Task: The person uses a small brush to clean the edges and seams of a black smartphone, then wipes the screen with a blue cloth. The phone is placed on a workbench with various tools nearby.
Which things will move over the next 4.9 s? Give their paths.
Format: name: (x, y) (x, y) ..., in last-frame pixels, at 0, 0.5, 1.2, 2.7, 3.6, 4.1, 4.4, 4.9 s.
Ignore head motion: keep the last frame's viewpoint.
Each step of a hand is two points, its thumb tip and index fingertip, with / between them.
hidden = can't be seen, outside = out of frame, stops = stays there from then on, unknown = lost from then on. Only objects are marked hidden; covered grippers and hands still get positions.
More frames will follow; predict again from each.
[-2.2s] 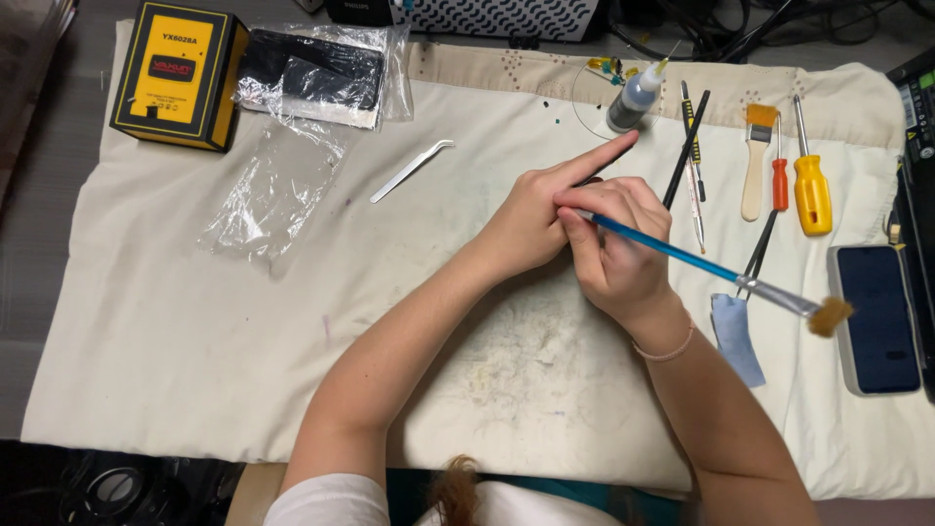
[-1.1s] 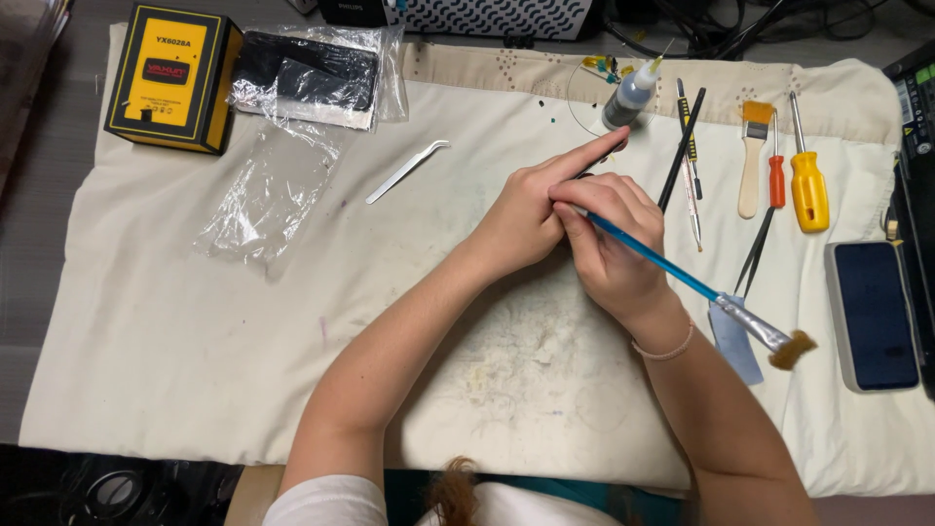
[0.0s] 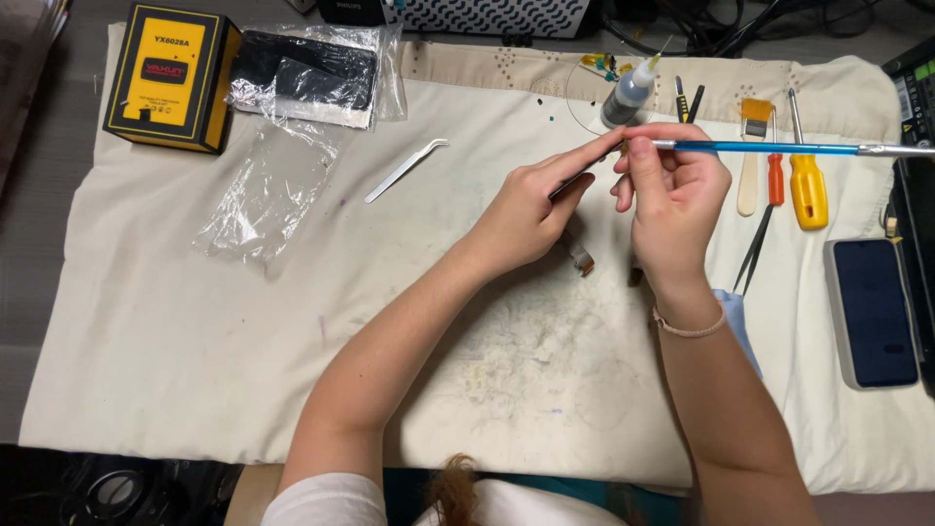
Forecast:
blue-handled brush: (789, 148) (766, 192) (702, 248) (699, 259) (755, 193) (781, 158) (774, 167) (736, 210)
right hand: (639, 133)/(629, 132) (616, 150)/(610, 145) (557, 195)/(554, 188) (560, 199)/(552, 194) (627, 147)/(616, 145) (636, 140)/(628, 136) (625, 150)/(617, 146) (599, 169)/(591, 165)

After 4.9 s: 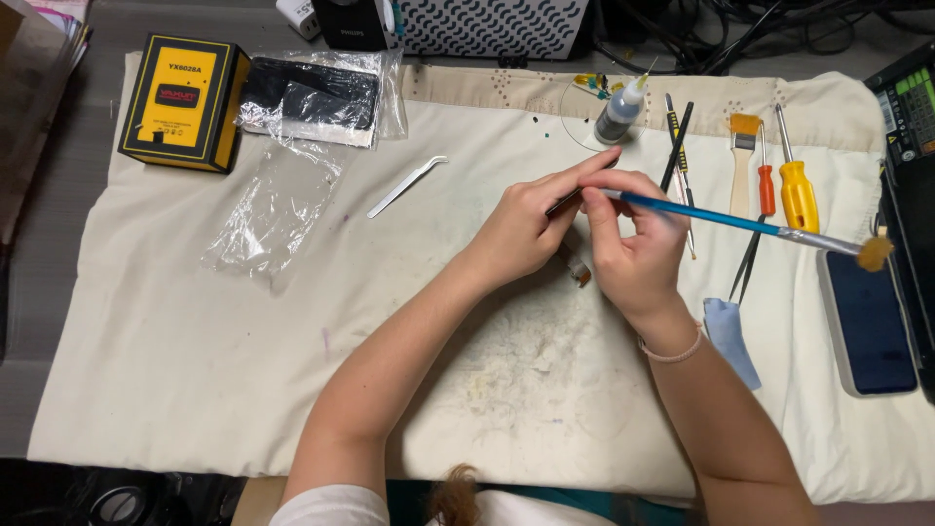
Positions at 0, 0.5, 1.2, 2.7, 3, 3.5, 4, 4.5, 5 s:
blue-handled brush: (723, 219) (663, 283) (647, 293) (766, 170) (763, 180) (696, 263) (658, 296) (624, 319) (649, 300)
left hand: (579, 196)/(617, 150) (579, 201)/(615, 150) (580, 202)/(613, 156) (576, 202)/(611, 162) (575, 203)/(607, 165) (572, 206)/(607, 165) (568, 209)/(609, 161) stops
right hand: (591, 183)/(584, 178) (558, 211)/(551, 203) (550, 220)/(543, 210) (633, 158)/(623, 156) (636, 164)/(623, 158) (574, 198)/(567, 190) (559, 214)/(551, 201) (544, 228)/(537, 217) (556, 221)/(546, 212)

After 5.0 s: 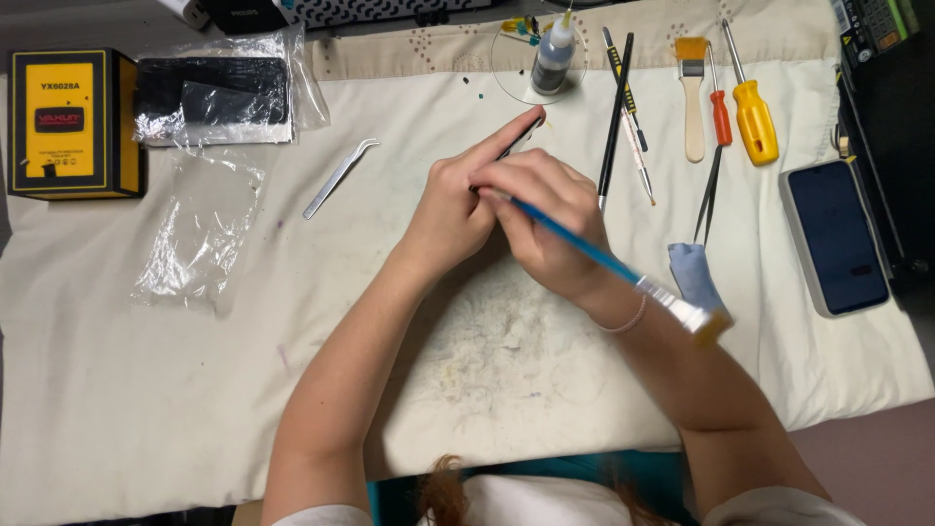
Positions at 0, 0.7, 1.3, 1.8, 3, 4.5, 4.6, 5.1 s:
blue-handled brush: (596, 254) (639, 200) (691, 148) (701, 135) (698, 119) (658, 138) stops
black smartphone with cracked screen: (507, 150) (485, 167) (509, 157) (520, 155) (496, 177) (461, 182) stops
light blue cleaning cloth: (697, 282) (697, 282) (697, 282) (697, 282) (697, 282) (402, 169) (415, 179) (414, 165)
left hand: (510, 172)/(536, 113) (504, 163)/(530, 113) (506, 167)/(530, 115) (506, 164)/(531, 113) (510, 282)/(483, 155) (503, 279)/(453, 151) (505, 280)/(451, 149) (397, 160)/(404, 125)
right hand: (485, 185)/(473, 177) (523, 143)/(514, 136) (549, 118)/(539, 116) (549, 120)/(538, 113) (680, 168)/(705, 189) (511, 182)/(469, 163) (529, 191)/(485, 174) (532, 176)/(473, 153)

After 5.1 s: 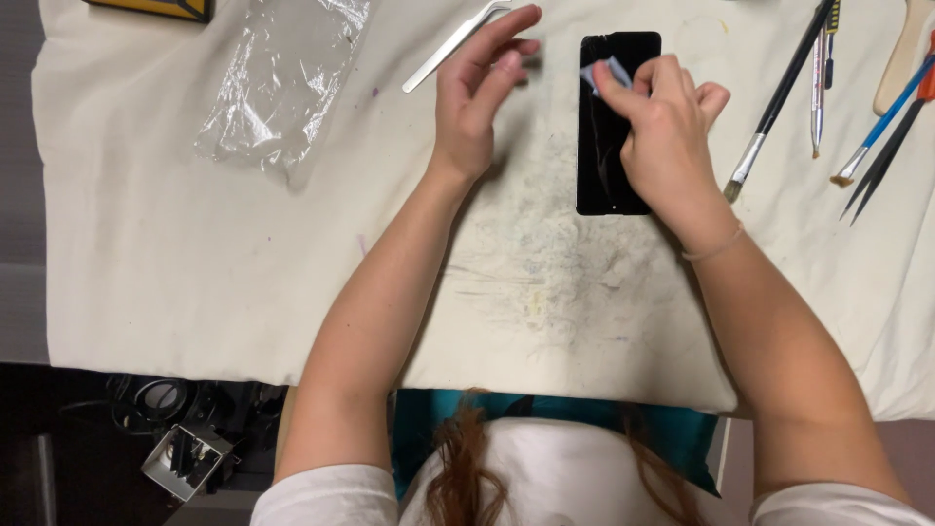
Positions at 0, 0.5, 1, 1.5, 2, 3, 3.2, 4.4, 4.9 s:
light blue cleaning cloth: (605, 75) (623, 57) (602, 118) (590, 168) (593, 156) (649, 164) (627, 152) (630, 10) (649, 98)
left hand: (514, 61)/(532, 13) (530, 23)/(560, 50) (525, 23)/(546, 38) (526, 21)/(548, 36) (536, 35)/(554, 58) (539, 37)/(553, 44) (531, 26)/(530, 11) (533, 33)/(535, 28) (537, 30)/(537, 25)
right hand: (653, 116)/(592, 71) (657, 111)/(609, 61) (637, 171)/(581, 122) (632, 207)/(573, 175) (649, 173)/(612, 148) (619, 240)/(592, 170) (611, 220)/(586, 152) (636, 93)/(626, 14) (632, 177)/(631, 93)

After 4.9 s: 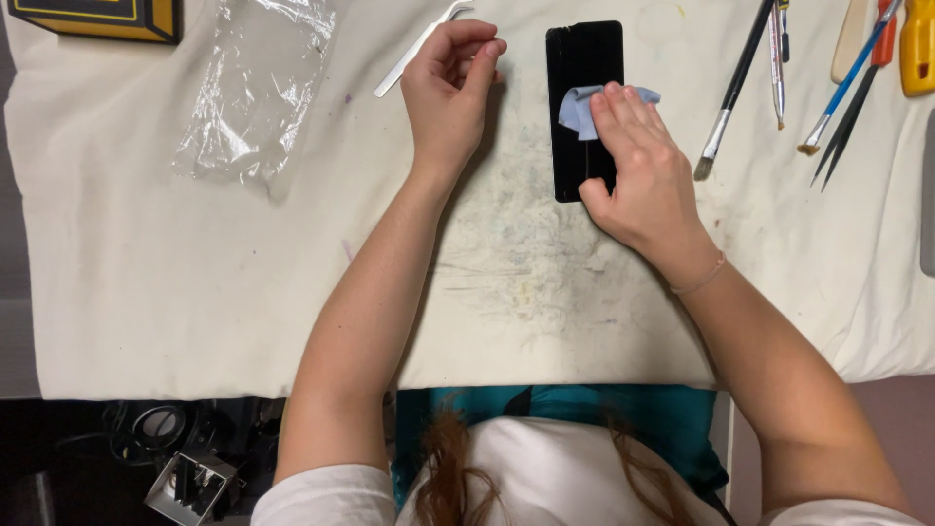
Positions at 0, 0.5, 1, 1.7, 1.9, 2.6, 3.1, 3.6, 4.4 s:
light blue cleaning cloth: (589, 110) (595, 175) (567, 130) (589, 52) (570, 99) (597, 62) (592, 29) (574, 30) (580, 47)
left hand: (495, 43)/(495, 37) (496, 43)/(498, 36) (499, 45)/(499, 39) (522, 40)/(527, 77) (509, 37)/(518, 72) (507, 35)/(524, 58) (503, 32)/(524, 53) (500, 26)/(521, 41) (503, 29)/(521, 51)
right hand: (604, 177)/(595, 96) (605, 231)/(597, 162) (530, 190)/(563, 116) (543, 112)/(585, 30) (548, 139)/(559, 86) (623, 78)/(595, 56) (611, 48)/(584, 37) (586, 35)/(567, 38) (595, 58)/(573, 51)

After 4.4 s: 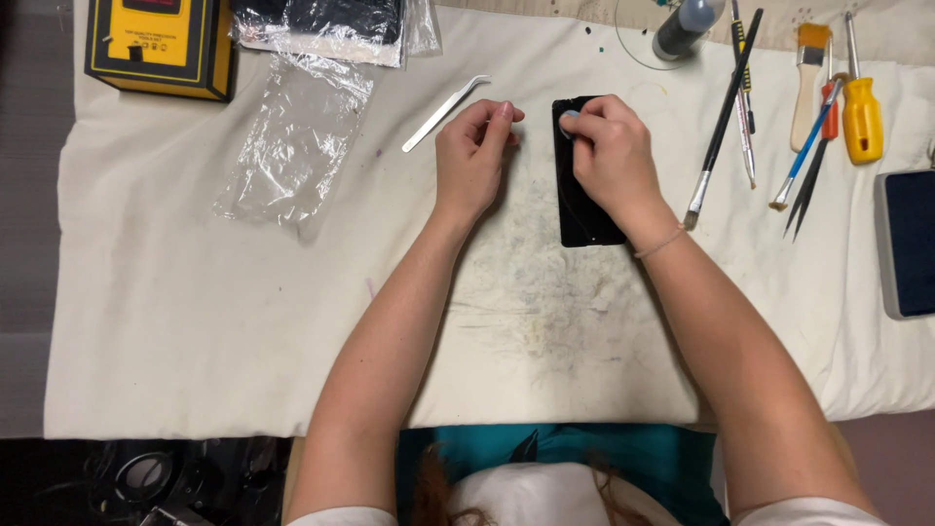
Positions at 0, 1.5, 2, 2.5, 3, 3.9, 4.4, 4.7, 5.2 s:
light blue cleaning cloth: (568, 120) (871, 304) (585, 239) (584, 203) (592, 119) (581, 145) (600, 177) (583, 122) (611, 137)
silver curved tweezers: (441, 114) (441, 114) (441, 114) (441, 114) (441, 114) (441, 114) (503, 88) (499, 89) (505, 71)
left hand: (507, 106)/(521, 123) (522, 101)/(530, 118) (524, 110)/(536, 125) (517, 110)/(529, 127) (517, 107)/(530, 124) (544, 133)/(544, 121) (523, 139)/(520, 99) (517, 143)/(511, 117) (535, 139)/(539, 113)
right hand: (581, 129)/(563, 123) (897, 312)/(933, 277) (607, 244)/(582, 237) (604, 205)/(578, 200) (616, 123)/(587, 122) (579, 160)/(560, 164) (609, 197)/(579, 192) (586, 146)/(559, 144) (614, 165)/(589, 162)

